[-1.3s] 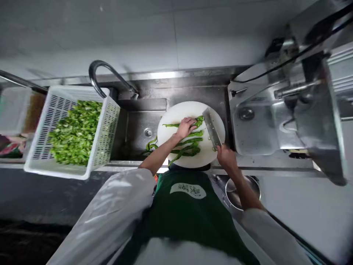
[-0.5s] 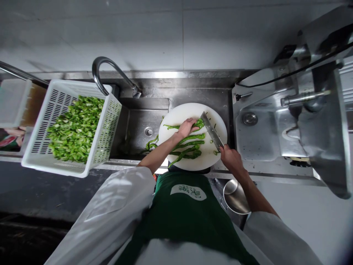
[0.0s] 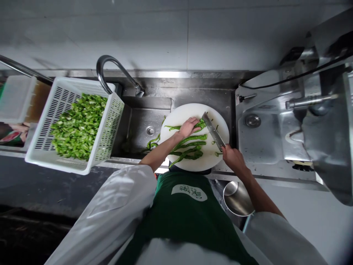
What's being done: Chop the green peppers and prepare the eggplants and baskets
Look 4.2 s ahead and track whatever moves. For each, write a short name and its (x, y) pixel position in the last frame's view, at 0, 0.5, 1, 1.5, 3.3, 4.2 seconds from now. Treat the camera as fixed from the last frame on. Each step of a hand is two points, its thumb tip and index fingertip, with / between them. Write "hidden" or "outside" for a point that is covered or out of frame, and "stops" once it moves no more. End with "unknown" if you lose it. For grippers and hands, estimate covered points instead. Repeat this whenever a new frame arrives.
steel cleaver: (213, 132) (202, 115) (245, 139) (257, 171) (216, 150) (205, 140)
handful of pepper stem trimmings: (202, 124) (202, 126) (206, 117) (220, 139) (119, 182) hidden
left hand: (201, 128)/(201, 123) (200, 131)/(202, 128) (211, 120)/(209, 112) (222, 148)/(224, 143) (121, 175)/(121, 174) (194, 163)/(194, 142)
right hand: (222, 148)/(224, 150) (209, 129)/(211, 131) (243, 159)/(240, 162) (250, 187)/(242, 187) (224, 168)/(228, 170) (211, 157)/(212, 158)

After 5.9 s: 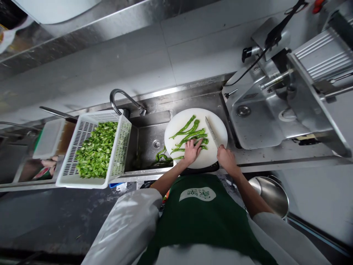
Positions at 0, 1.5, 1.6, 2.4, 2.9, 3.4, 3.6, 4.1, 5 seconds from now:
steel cleaver: (213, 133) (207, 135) (209, 134) (219, 142) (216, 141) (218, 142) (218, 143) (218, 145) (215, 146)
left hand: (201, 147)/(201, 139) (202, 140)/(199, 129) (205, 151)/(201, 139) (200, 147)/(199, 136) (201, 137)/(195, 127) (203, 140)/(199, 129) (197, 132)/(192, 122) (201, 135)/(194, 127) unknown
right hand: (219, 150)/(219, 151) (213, 151)/(215, 147) (217, 151)/(218, 151) (223, 156)/(224, 161) (220, 160)/(222, 161) (226, 161)/(225, 162) (225, 162)/(225, 163) (221, 159)/(222, 166) (216, 159)/(217, 167)

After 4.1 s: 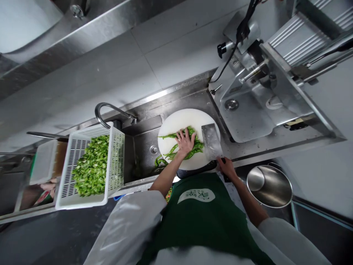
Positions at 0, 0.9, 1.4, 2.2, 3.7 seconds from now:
steel cleaver: (212, 143) (209, 144) (207, 140) (204, 134) (201, 140)

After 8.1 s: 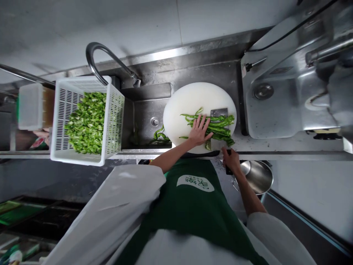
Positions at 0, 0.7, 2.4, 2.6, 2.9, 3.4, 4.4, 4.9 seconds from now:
steel cleaver: (221, 130) (216, 130) (209, 132) (209, 131) (209, 130) (205, 132) (201, 126) (205, 134)
bunch of long green peppers: (212, 128) (211, 128) (208, 130) (209, 129) (208, 129) (206, 131) (207, 127) (203, 126)
left hand: (212, 134)/(209, 120) (204, 124)/(200, 112) (198, 129)/(194, 117) (197, 129)/(193, 118) (197, 129)/(194, 117) (197, 129)/(194, 117) (194, 126)/(193, 116) (191, 124)/(190, 112)
right hand: (222, 148)/(225, 155) (218, 146)/(220, 152) (210, 148)/(212, 155) (210, 148)/(212, 155) (208, 146)/(212, 152) (208, 149)/(212, 155) (205, 143)/(207, 146) (211, 144)/(212, 148)

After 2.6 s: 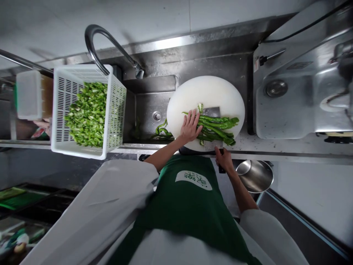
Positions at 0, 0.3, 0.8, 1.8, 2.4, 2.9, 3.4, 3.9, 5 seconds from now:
steel cleaver: (213, 129) (213, 128) (210, 129) (206, 123) (210, 132) (224, 142) (232, 132) (239, 124) (246, 120)
bunch of long green peppers: (213, 127) (212, 127) (210, 128) (212, 124) (209, 123) (204, 119) (206, 121) (207, 127) (211, 119)
short green pepper piece: hidden hidden hidden hidden hidden (230, 120) (230, 120) (230, 120) (214, 92)
left hand: (201, 127)/(198, 114) (201, 126)/(198, 114) (201, 126)/(199, 114) (199, 123)/(197, 112) (196, 121)/(195, 107) (212, 117)/(212, 103) (213, 94)/(212, 84) (207, 147)/(215, 125) (218, 95)/(217, 95)
right hand: (214, 146)/(215, 153) (212, 144)/(215, 151) (211, 148)/(215, 154) (209, 141)/(211, 144) (215, 142)/(216, 147) (230, 154)/(232, 161) unknown

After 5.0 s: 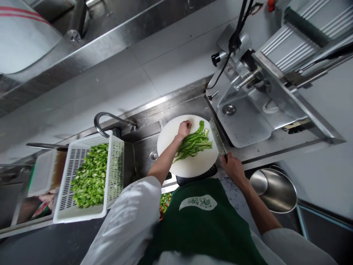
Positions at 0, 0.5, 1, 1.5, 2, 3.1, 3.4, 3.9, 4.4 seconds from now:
steel cleaver: (218, 138) (219, 137) (208, 140) (208, 135) (200, 135) (197, 133) (189, 133) (190, 138) (189, 135)
bunch of long green peppers: (192, 144) (192, 144) (189, 146) (185, 148) (185, 149) (184, 149) (182, 150) stops
short green pepper piece: (189, 124) (197, 109) hidden hidden hidden hidden hidden hidden hidden
left hand: (191, 126)/(191, 126) (198, 114)/(198, 112) (199, 153)/(189, 135) (193, 148)/(186, 138) (193, 149)/(188, 139) (193, 149)/(188, 140) (193, 149)/(190, 139) (189, 147)/(188, 143) (185, 148)/(181, 141)
right hand: (223, 158)/(226, 159) (223, 158)/(226, 160) (217, 160)/(220, 160) (215, 153)/(217, 151) (214, 150)/(214, 147) (206, 148)/(207, 146) (202, 150)/(202, 147) (202, 152)/(204, 148) (199, 149)/(201, 148)

